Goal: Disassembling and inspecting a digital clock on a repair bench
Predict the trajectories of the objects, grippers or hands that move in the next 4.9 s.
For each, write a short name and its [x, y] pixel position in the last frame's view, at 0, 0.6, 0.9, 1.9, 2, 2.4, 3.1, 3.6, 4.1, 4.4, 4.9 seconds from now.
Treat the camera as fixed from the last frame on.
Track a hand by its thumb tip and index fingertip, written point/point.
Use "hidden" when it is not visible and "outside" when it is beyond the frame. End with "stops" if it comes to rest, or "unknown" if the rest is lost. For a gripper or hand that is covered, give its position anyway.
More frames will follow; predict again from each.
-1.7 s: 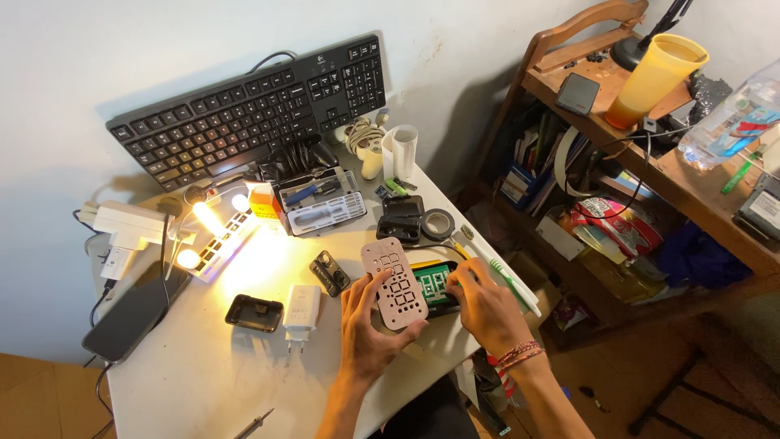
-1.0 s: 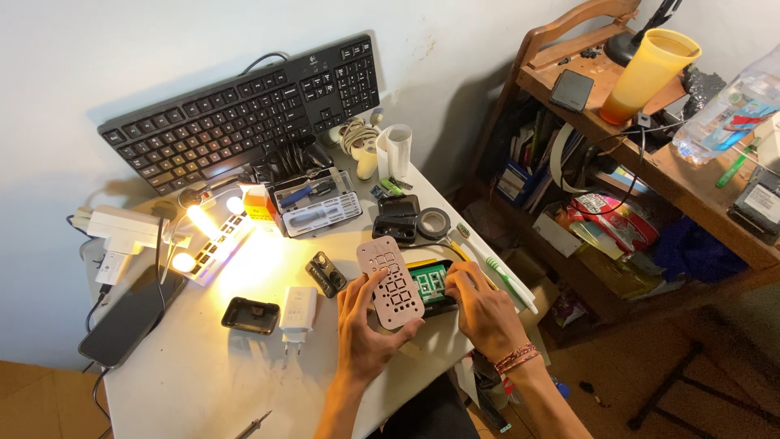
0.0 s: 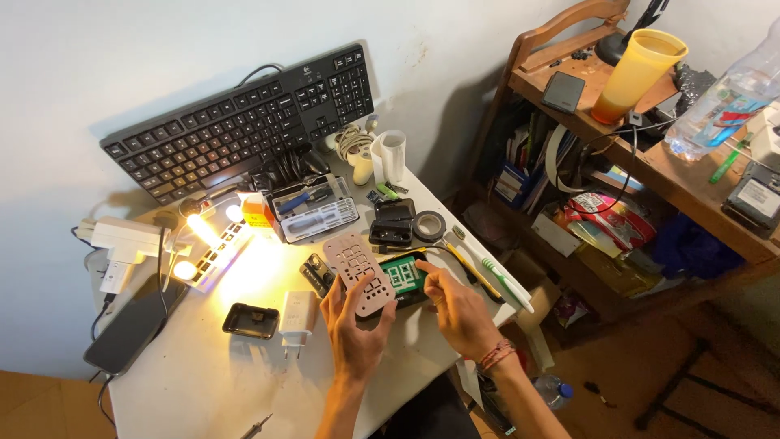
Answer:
pink clock faceplate with digit cutouts: [360, 274] [361, 274] [362, 275] [363, 274] [363, 273] [363, 273] [315, 276] [301, 274] [314, 270] stops
black clock body with green circuit board: [395, 282] [393, 277] [397, 277] [397, 277] [397, 277] [397, 277] [385, 280] [374, 284] [392, 296] stops
left hand: [392, 304]/[373, 276] [396, 302]/[377, 279] [396, 302]/[377, 278] [397, 304]/[379, 279] [397, 305]/[379, 279] [398, 305]/[378, 281] [362, 297]/[333, 280] [354, 293]/[317, 275] [358, 299]/[330, 273] stops
right hand: [429, 286]/[434, 297] [443, 297]/[444, 306] [468, 274]/[459, 284] [446, 303]/[455, 285] [449, 302]/[457, 281] [449, 295]/[455, 264] [421, 268]/[418, 255] [372, 274]/[367, 258] [375, 278]/[370, 279] [369, 281]/[375, 280] [369, 273]/[377, 278]

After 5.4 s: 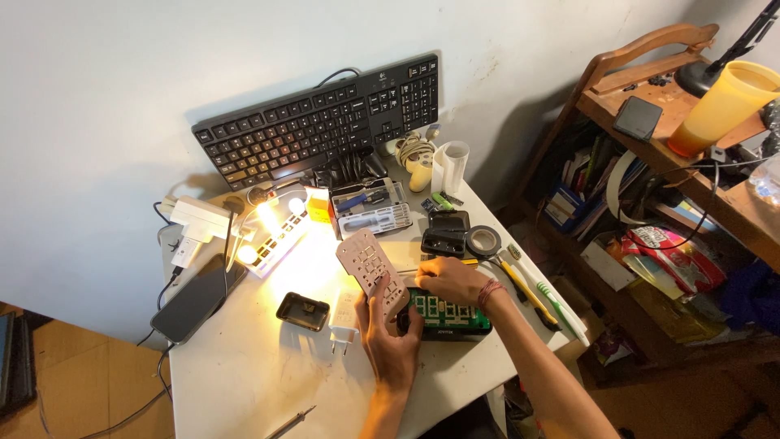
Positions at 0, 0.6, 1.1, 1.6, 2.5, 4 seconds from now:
pink clock faceplate with digit cutouts: [372, 273] [372, 275] [372, 275] [371, 275] [372, 274] [403, 283]
left hand: [411, 308]/[386, 277] [412, 311]/[386, 278] [411, 311]/[388, 279] [413, 307]/[386, 277] [411, 314]/[388, 276] [404, 320]/[404, 293]
right hand: [421, 281]/[432, 288] [418, 283]/[438, 285] [419, 281]/[430, 289] [420, 284]/[428, 293] [514, 311]/[508, 317] [432, 308]/[433, 287]

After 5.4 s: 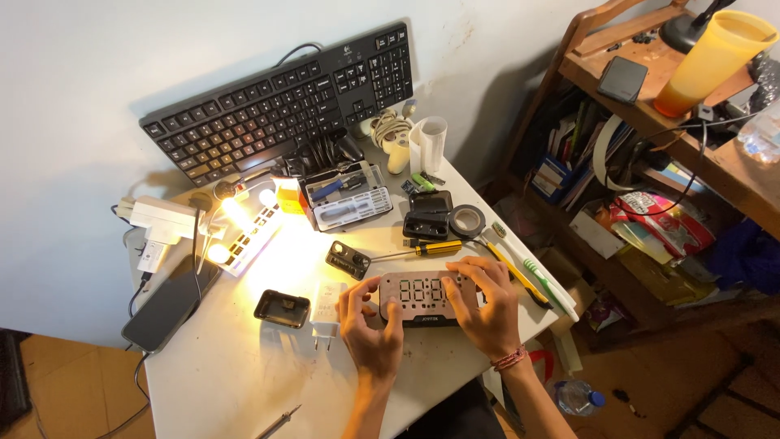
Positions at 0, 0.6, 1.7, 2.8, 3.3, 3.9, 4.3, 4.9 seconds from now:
pink clock faceplate with digit cutouts: [425, 295] [427, 297] [424, 309] [427, 316] [425, 320] [432, 322] [429, 320] [427, 308]
left hand: [390, 301]/[382, 282] [392, 306]/[391, 278] [410, 300]/[382, 272] [413, 308]/[387, 283] [410, 311]/[387, 284] [419, 314]/[395, 287] [412, 310]/[393, 286] [409, 298]/[393, 282]
right hand: [446, 280]/[449, 269] [450, 281]/[451, 274] [443, 296]/[450, 287] [461, 286]/[455, 275] [472, 283]/[450, 278] [483, 279]/[456, 280] [461, 297]/[455, 283] [449, 298]/[445, 273]

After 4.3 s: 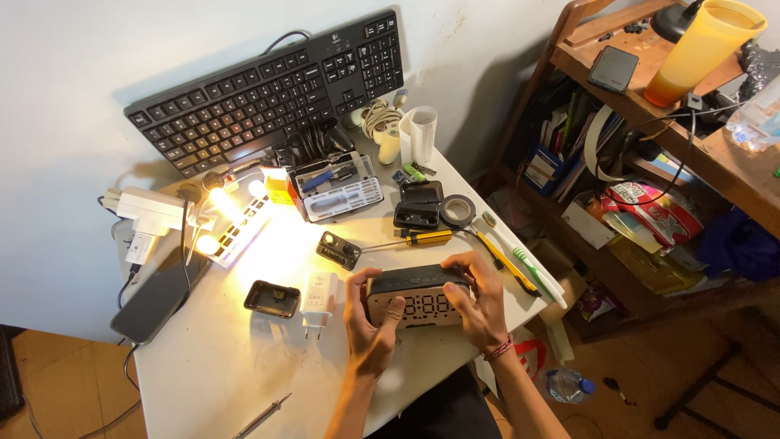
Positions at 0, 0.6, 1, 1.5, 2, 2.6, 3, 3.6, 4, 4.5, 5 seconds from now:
pink clock faceplate with digit cutouts: [417, 306] [415, 294] [415, 289] [419, 289] [425, 292] [373, 269] [382, 270] [389, 276] [379, 274] [388, 277] [379, 271]
left hand: [400, 297]/[381, 274] [397, 285]/[382, 270] [410, 291]/[381, 267] [431, 313]/[403, 273] [439, 311]/[412, 277] [370, 289]/[367, 271] [384, 287]/[364, 269] [386, 296]/[362, 269] [379, 300]/[361, 273] stops
right hand: [448, 283]/[442, 270] [437, 284]/[433, 260] [431, 284]/[437, 261] [428, 278]/[444, 272] [461, 286]/[464, 263] [448, 275]/[424, 278] [444, 278]/[424, 283] [450, 275]/[430, 283] [452, 273]/[431, 280] stops

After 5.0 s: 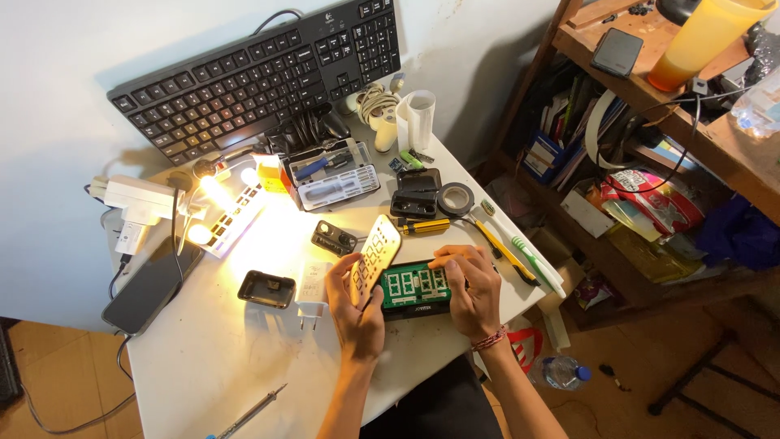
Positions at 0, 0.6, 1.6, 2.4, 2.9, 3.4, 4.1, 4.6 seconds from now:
pink clock faceplate with digit cutouts: [375, 261] [383, 263] [350, 290] [375, 281] [386, 282] [404, 276] [395, 260] [394, 270]
left hand: [376, 294]/[362, 260] [379, 298]/[371, 259] [380, 297]/[370, 278] [395, 296]/[388, 271] [397, 303]/[382, 279] [405, 301]/[384, 266] [404, 287]/[383, 263] [404, 292]/[377, 267]
right hand: [453, 260]/[431, 269] [445, 262]/[425, 272] [452, 259]/[439, 263] [457, 256]/[436, 266] [463, 258]/[440, 265] [458, 254]/[437, 268] [465, 254]/[438, 265] [457, 267]/[447, 256]

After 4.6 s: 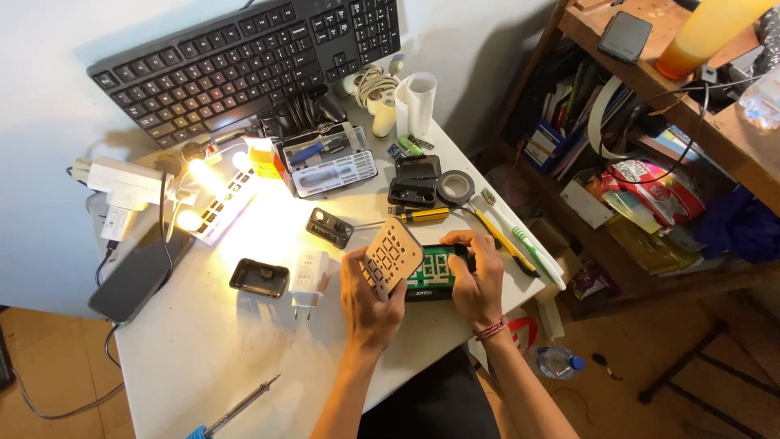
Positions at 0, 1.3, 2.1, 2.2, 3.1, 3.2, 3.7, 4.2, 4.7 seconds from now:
pink clock faceplate with digit cutouts: [390, 259] [383, 258] [380, 253] [377, 252] [360, 256] stops
black clock body with green circuit board: [427, 271] [427, 264] [428, 267] [427, 264] [410, 256] [411, 257] [415, 253] [419, 259] [422, 268]
left hand: [400, 281]/[373, 256] [393, 279]/[368, 252] [392, 276]/[364, 253] [392, 274]/[364, 253] [384, 259]/[374, 248] [384, 264]/[375, 248] stops
right hand: [455, 256]/[445, 245] [456, 262]/[451, 230] [441, 298]/[457, 233] [439, 296]/[458, 230] [399, 256]/[426, 218] [399, 255]/[426, 219] [405, 262]/[431, 231] [410, 270]/[433, 235] [412, 275]/[432, 244]

